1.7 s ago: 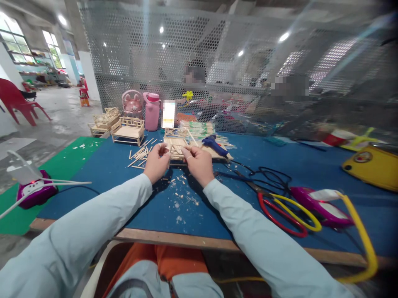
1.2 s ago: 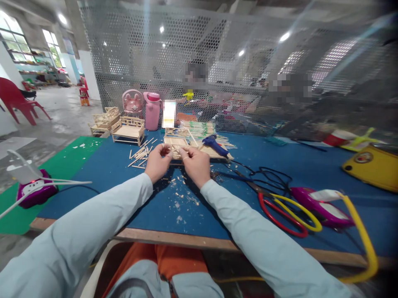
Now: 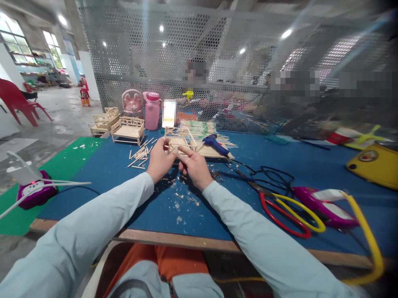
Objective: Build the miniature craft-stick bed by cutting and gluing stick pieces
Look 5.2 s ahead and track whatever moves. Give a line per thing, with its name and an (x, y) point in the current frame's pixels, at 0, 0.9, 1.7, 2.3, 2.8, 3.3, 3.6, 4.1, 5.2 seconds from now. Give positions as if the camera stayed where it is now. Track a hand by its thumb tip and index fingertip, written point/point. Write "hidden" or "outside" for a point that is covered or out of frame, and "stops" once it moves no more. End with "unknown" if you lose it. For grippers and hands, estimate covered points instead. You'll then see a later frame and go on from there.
short wooden stick: (174, 149) (175, 150) (172, 147) (171, 147) (172, 149) (170, 148) (159, 142) (152, 143) (172, 148)
left hand: (175, 150)/(172, 142) (175, 151)/(171, 142) (173, 152)/(170, 143) (174, 152)/(173, 145) (173, 153)/(173, 145) (167, 155)/(169, 143) (159, 149)/(159, 138) (154, 147)/(153, 145) (173, 154)/(172, 145)
right hand: (178, 155)/(176, 148) (181, 155)/(178, 152) (173, 147)/(175, 151) (174, 148)/(172, 153) (177, 154)/(174, 146) (180, 153)/(176, 147) (183, 154)/(176, 149) (217, 136)/(211, 152) (178, 146)/(176, 146)

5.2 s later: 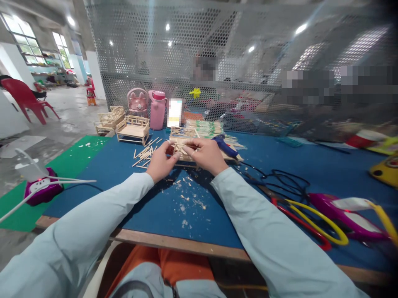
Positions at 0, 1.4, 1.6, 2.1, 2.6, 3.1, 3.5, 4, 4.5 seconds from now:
short wooden stick: (178, 148) (177, 146) (177, 146) (176, 146) (176, 146) (173, 146) (159, 144) (143, 132) (145, 131)
left hand: (178, 154)/(177, 145) (179, 154)/(175, 141) (178, 153)/(175, 141) (178, 152)/(175, 141) (178, 152)/(176, 142) (172, 153)/(173, 141) (162, 140)/(164, 141) (143, 128)/(146, 134) (147, 133)/(148, 142)
right hand: (184, 146)/(181, 147) (183, 149)/(178, 129) (182, 150)/(176, 129) (183, 147)/(175, 127) (185, 150)/(176, 128) (186, 147)/(180, 128) (243, 135)/(234, 145) (239, 135)/(231, 150) (191, 160)/(198, 173)

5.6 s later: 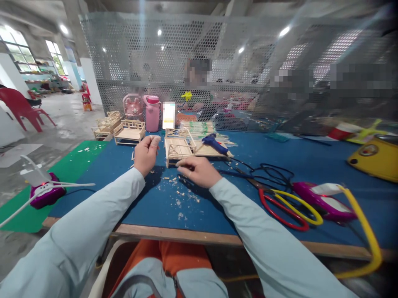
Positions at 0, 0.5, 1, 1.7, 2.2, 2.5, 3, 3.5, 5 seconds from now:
blue hot glue gun: (215, 144) (215, 144) (215, 144) (215, 144) (215, 144) (215, 144) (215, 144) (215, 144) (230, 132)
short wooden stick: (154, 140) (156, 142) (168, 148) (171, 149) (169, 147) (153, 137) (167, 146) (167, 146) (162, 152)
left hand: (158, 138)/(160, 144) (160, 140)/(162, 141) (170, 153)/(165, 139) (174, 154)/(169, 141) (166, 155)/(164, 140) (155, 139)/(153, 133) (170, 156)/(169, 142) (171, 146)/(173, 146) (168, 152)/(166, 157)
right hand: (179, 167)/(178, 167) (172, 169)/(172, 171) (183, 149)/(182, 150) (181, 149)/(180, 151) (181, 149)/(180, 150) (181, 150)/(180, 150) (181, 149)/(180, 150) (183, 148)/(183, 148) (223, 131)/(220, 141)

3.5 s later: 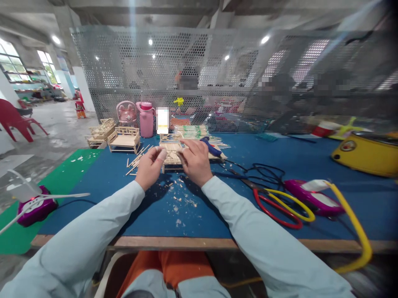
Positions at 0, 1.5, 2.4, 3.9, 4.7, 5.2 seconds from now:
blue hot glue gun: (211, 148) (222, 135) (199, 154) (197, 153) (196, 154) (223, 139)
short wooden stick: (162, 151) (157, 158) (158, 159) (158, 158) (158, 158) (156, 155)
left hand: (165, 151)/(167, 152) (162, 157)/(161, 163) (163, 157)/(163, 160) (164, 156)/(163, 161) (162, 157)/(162, 161) (160, 153)/(160, 158)
right hand: (177, 153)/(177, 153) (214, 134)/(213, 144) (199, 157)/(196, 166) (197, 155)/(199, 164) (196, 157)/(198, 169) (219, 142)/(217, 147)

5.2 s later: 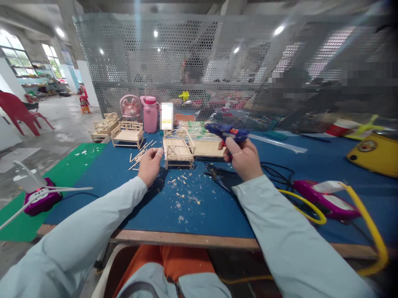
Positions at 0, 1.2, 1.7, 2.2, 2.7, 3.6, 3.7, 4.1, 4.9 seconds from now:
blue hot glue gun: (230, 135) (212, 143) stops
short wooden stick: (159, 151) (174, 154) (172, 150) stops
left hand: (163, 149)/(163, 154) (172, 152)/(172, 157) (168, 155)/(168, 149) (169, 154)/(170, 148) (169, 154)/(170, 147) (169, 153)/(169, 151) stops
right hand: (225, 138)/(222, 143) (178, 156)/(176, 157) (177, 152)/(174, 152) stops

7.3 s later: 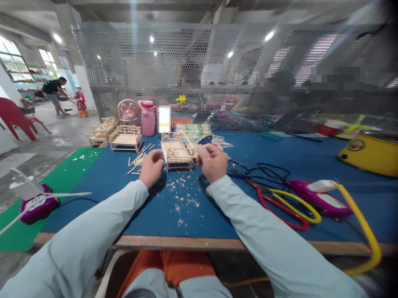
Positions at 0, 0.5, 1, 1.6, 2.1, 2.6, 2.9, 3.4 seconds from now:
blue hot glue gun: (207, 142) (208, 144) (221, 136) (212, 147) (200, 151) (198, 150) (197, 151) (201, 150)
left hand: (163, 161)/(163, 153) (165, 164)/(165, 156) (167, 165)/(167, 160) (171, 160)/(170, 157) stops
right hand: (199, 145)/(200, 154) (208, 153)/(211, 149) (218, 137)/(216, 139) (213, 152)/(211, 156) (204, 157)/(198, 159) (201, 158)/(201, 165) (200, 158)/(201, 165) (201, 157)/(199, 156)

